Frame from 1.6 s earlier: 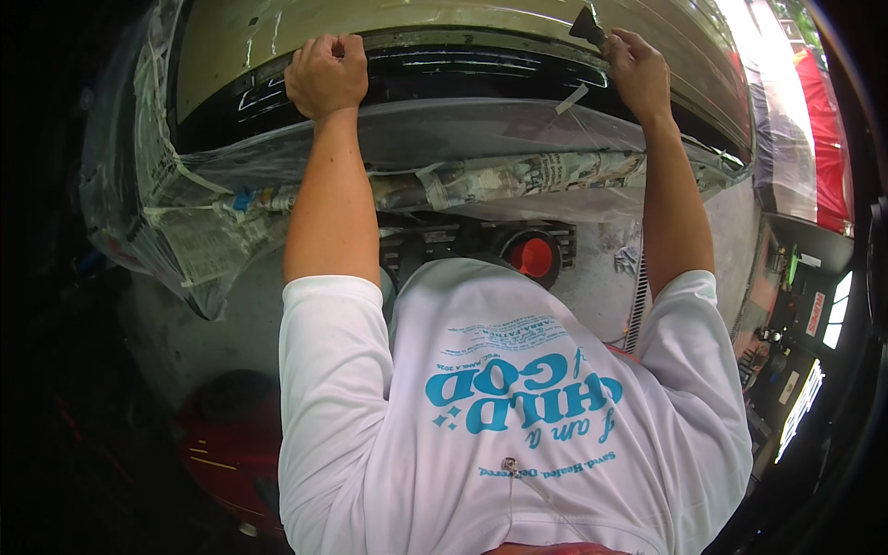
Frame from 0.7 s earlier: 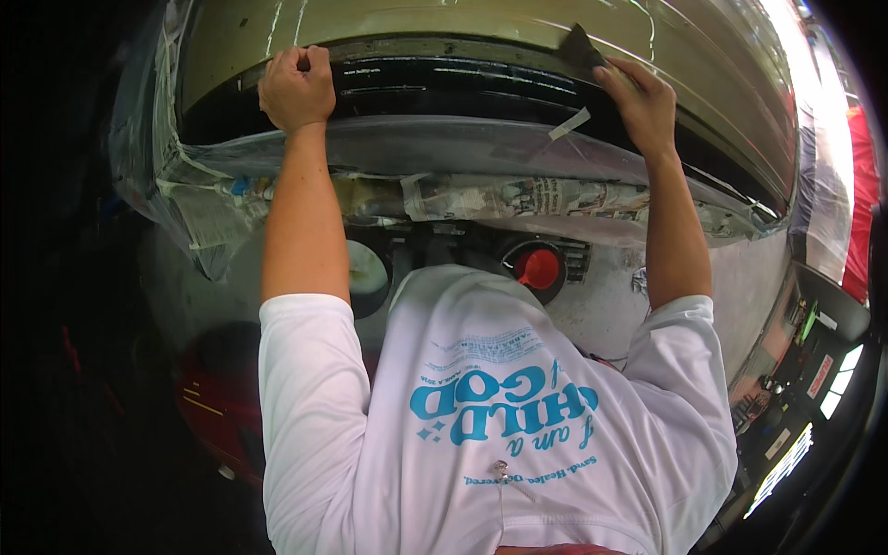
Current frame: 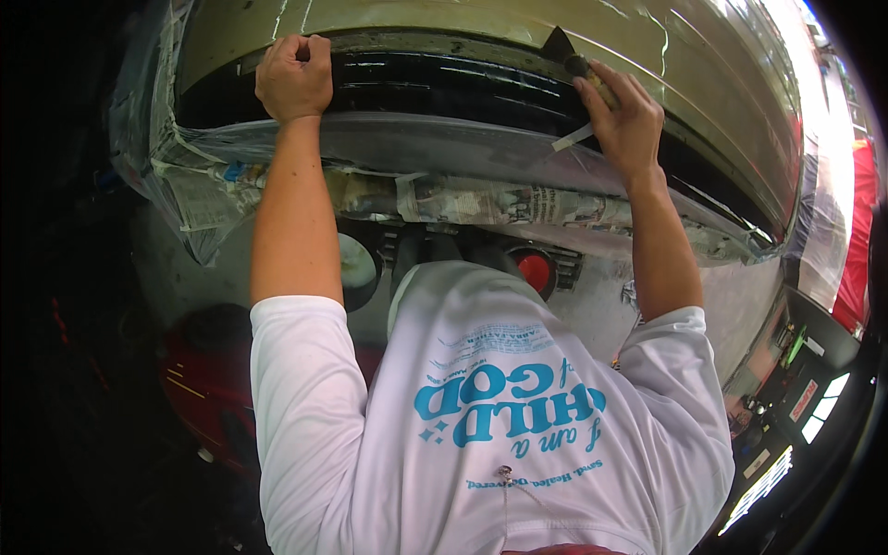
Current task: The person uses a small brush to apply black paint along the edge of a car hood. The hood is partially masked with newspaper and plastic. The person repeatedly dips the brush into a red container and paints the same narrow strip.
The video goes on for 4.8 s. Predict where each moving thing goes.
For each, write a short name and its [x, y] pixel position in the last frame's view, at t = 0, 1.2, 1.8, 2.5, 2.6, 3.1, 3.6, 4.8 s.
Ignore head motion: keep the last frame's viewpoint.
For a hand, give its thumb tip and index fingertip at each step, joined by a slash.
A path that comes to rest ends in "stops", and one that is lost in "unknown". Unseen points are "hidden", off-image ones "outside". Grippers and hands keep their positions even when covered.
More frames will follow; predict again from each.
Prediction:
putty knife scraper with dark blade: [574, 64] [538, 34] [509, 36] [470, 27] [504, 8] [619, 96] [602, 77] [591, 77]
right hand: [582, 83]/[596, 64] [547, 46]/[561, 38] [525, 39]/[541, 34] [481, 31]/[499, 25] [520, 20]/[535, 19] [620, 118]/[616, 96] [609, 91]/[618, 85] [597, 81]/[613, 78]

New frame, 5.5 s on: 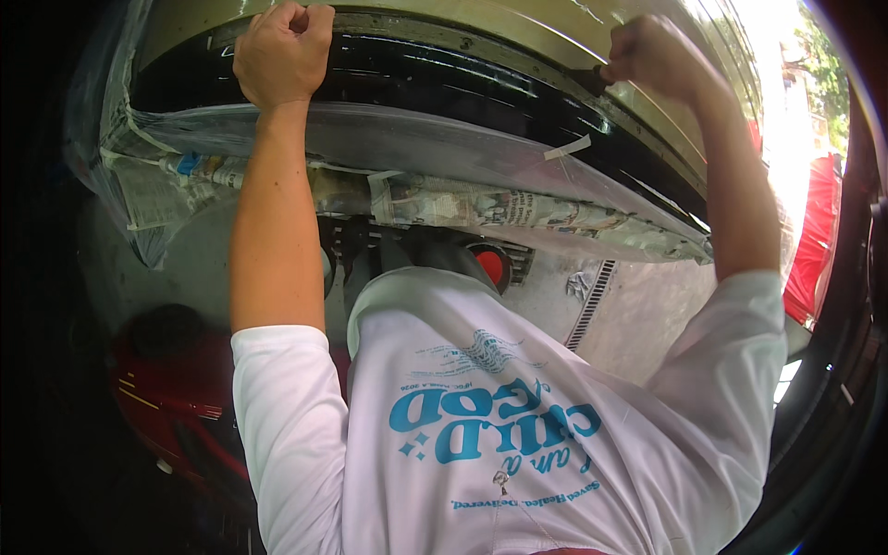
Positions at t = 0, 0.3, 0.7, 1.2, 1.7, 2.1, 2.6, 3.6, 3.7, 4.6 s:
right hand: [609, 66]/[621, 62] [609, 87]/[623, 81] [600, 70]/[618, 61] [602, 62]/[617, 57] [602, 81]/[619, 75] [610, 71]/[625, 65] [607, 65]/[621, 62] [600, 94]/[620, 100] [598, 93]/[619, 98] [608, 70]/[623, 63]

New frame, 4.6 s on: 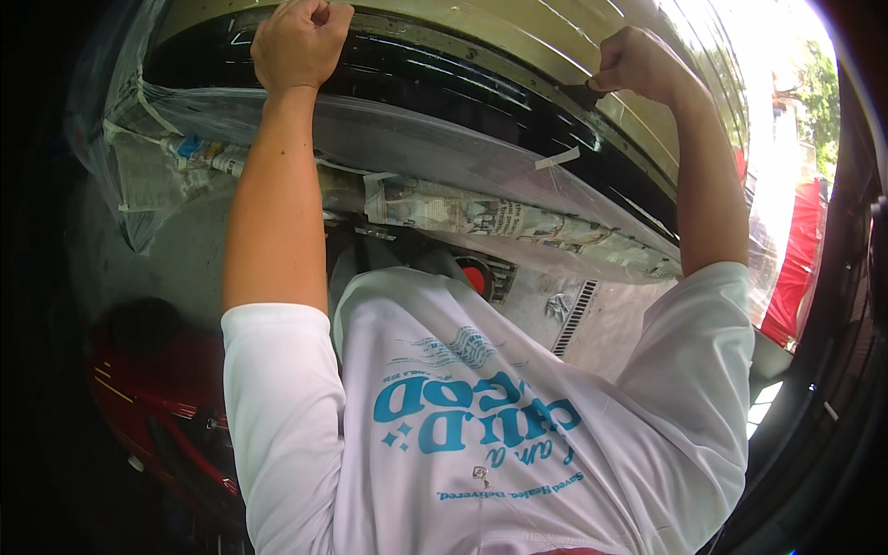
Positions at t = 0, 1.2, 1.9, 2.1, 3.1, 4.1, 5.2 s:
right hand: [597, 86]/[611, 80] [587, 98]/[605, 104] [590, 82]/[604, 77] [590, 99]/[607, 96] [597, 96]/[605, 92] [602, 97]/[613, 88] [574, 103]/[581, 102]

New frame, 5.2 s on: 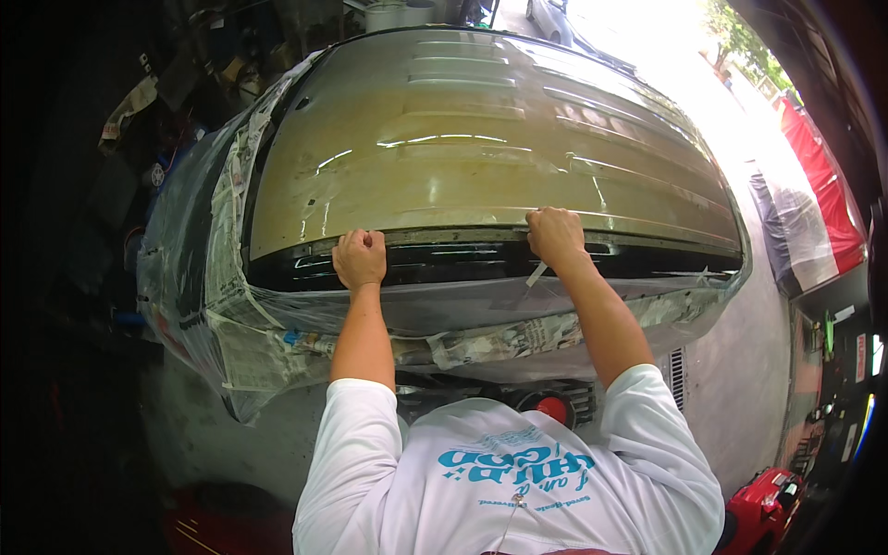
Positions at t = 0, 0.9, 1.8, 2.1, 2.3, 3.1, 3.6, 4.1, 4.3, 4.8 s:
putty knife scraper with dark blade: [533, 215] [532, 238] [532, 229] [537, 223] [532, 222] [534, 219] [529, 227] [540, 224] [537, 226] [532, 223]
right hand: [534, 233]/[539, 230] [532, 248]/[536, 242] [535, 234]/[542, 231] [536, 221]/[543, 214] [538, 223]/[539, 212] [538, 221]/[542, 211] [532, 225]/[540, 215] [542, 226]/[550, 218] [537, 229]/[546, 223] [537, 223]/[543, 213]

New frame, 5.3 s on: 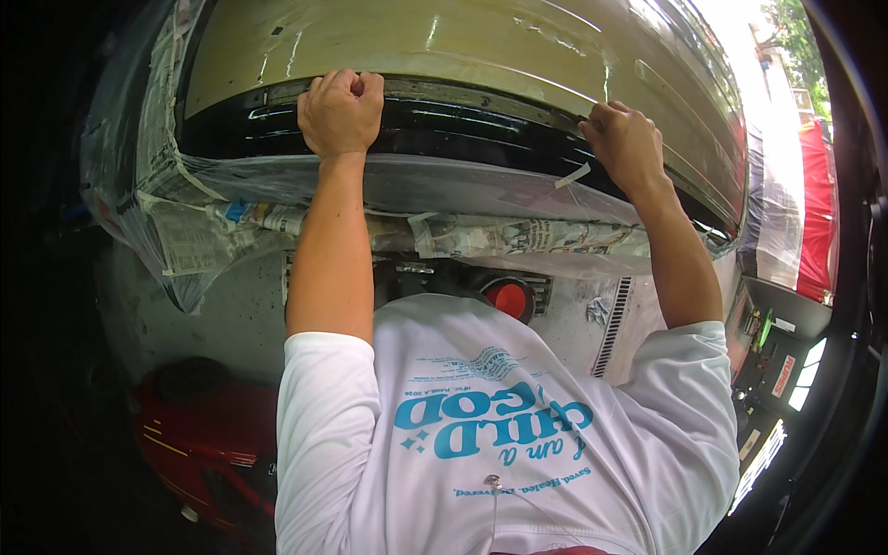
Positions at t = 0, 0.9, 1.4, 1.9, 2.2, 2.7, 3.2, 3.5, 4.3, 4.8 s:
right hand: [585, 127]/[598, 124] [582, 103]/[590, 93] [587, 114]/[600, 107] [584, 115]/[597, 108] [577, 94]/[590, 86] [596, 136]/[602, 129] [589, 128]/[596, 125] [588, 131]/[597, 129] [583, 123]/[592, 121] [589, 124]/[596, 122]

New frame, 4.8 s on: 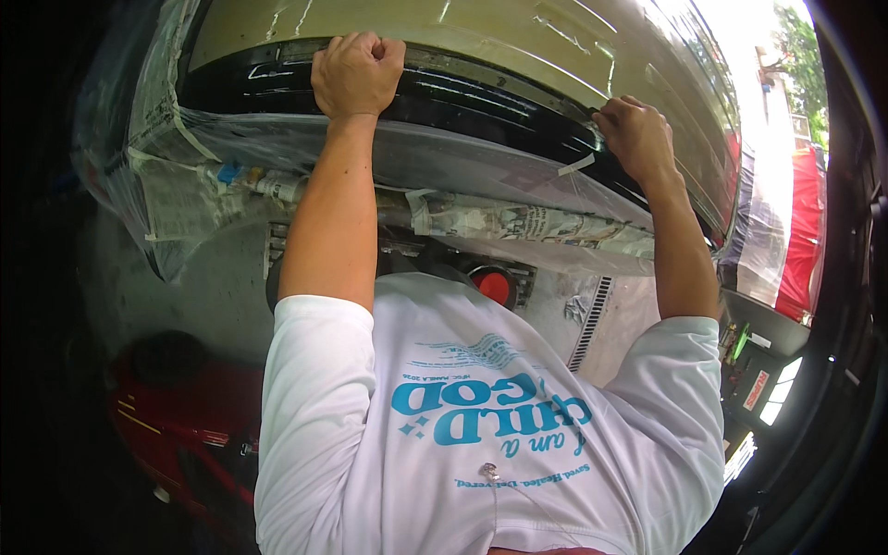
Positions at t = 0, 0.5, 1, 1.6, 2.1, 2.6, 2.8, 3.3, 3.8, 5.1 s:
putty knife scraper with dark blade: [594, 114] [600, 110] [591, 110] [593, 113] [598, 106] [596, 106] [595, 106] [593, 114] [583, 101] [516, 247]
left hand: [388, 41]/[378, 56] [387, 38]/[377, 56] [386, 40]/[376, 58] [386, 42]/[375, 60] [386, 39]/[374, 56] [391, 38]/[375, 56] [385, 39]/[371, 56] [389, 41]/[379, 56] [386, 41]/[373, 58] [518, 215]/[515, 199]
right hand: [599, 116]/[606, 115] [605, 112]/[615, 109] [596, 111]/[607, 110] [597, 113]/[607, 116] [605, 107]/[614, 102] [601, 98]/[610, 99] [601, 107]/[611, 104] [597, 115]/[608, 118] [585, 103]/[598, 102] [534, 261]/[527, 251]

